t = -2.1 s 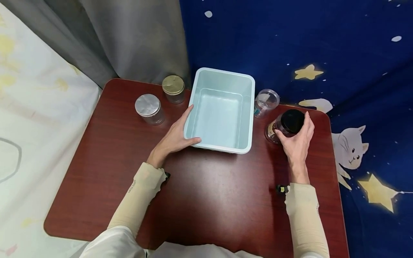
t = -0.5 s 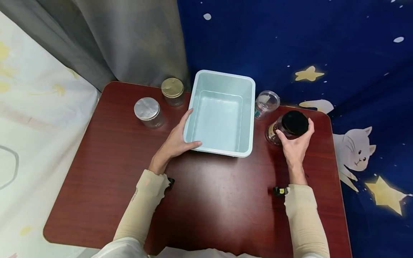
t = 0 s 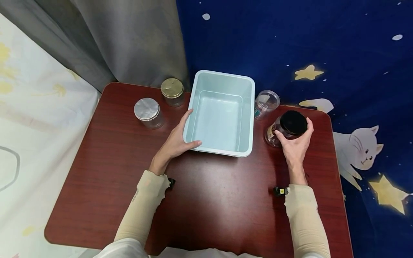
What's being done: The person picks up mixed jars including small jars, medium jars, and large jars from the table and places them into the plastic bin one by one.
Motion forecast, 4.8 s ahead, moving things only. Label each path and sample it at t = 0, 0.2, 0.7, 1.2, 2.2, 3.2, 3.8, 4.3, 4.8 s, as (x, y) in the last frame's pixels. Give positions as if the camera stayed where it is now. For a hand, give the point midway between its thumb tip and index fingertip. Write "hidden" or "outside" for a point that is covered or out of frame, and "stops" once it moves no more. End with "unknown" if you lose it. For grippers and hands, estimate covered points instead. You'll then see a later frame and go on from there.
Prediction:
large clear jar with black lid: (285, 129) (286, 130) (285, 131) (287, 129) (289, 122) (286, 110) (280, 106) (279, 104) (277, 101)
right hand: (289, 124) (288, 124) (288, 125) (292, 121) (292, 114) (285, 103) (278, 97) (276, 96) (271, 95)

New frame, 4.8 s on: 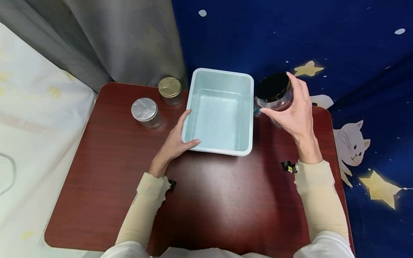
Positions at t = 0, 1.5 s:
large clear jar with black lid: (276, 98) (262, 90)
right hand: (270, 92) (252, 85)

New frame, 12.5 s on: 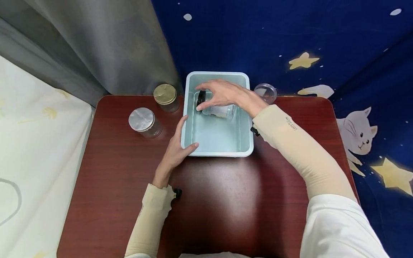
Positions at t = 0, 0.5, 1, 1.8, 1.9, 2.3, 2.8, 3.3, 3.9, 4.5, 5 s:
left hand: (189, 129) (188, 129) (188, 129) (187, 129) (187, 129) (186, 128) (187, 123) (187, 122) (188, 121) (187, 121) (183, 122)
right hand: (193, 98) (197, 98) (199, 97) (206, 99) (209, 98) (220, 96) (232, 92) (252, 88) (259, 90) (267, 89) (268, 93)

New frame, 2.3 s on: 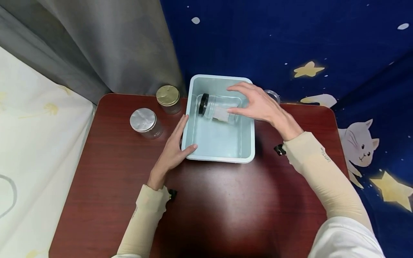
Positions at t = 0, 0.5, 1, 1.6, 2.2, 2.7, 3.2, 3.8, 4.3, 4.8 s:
right hand: (224, 100) (237, 97) (257, 94) (263, 96) (271, 96) (272, 99) (271, 102) stops

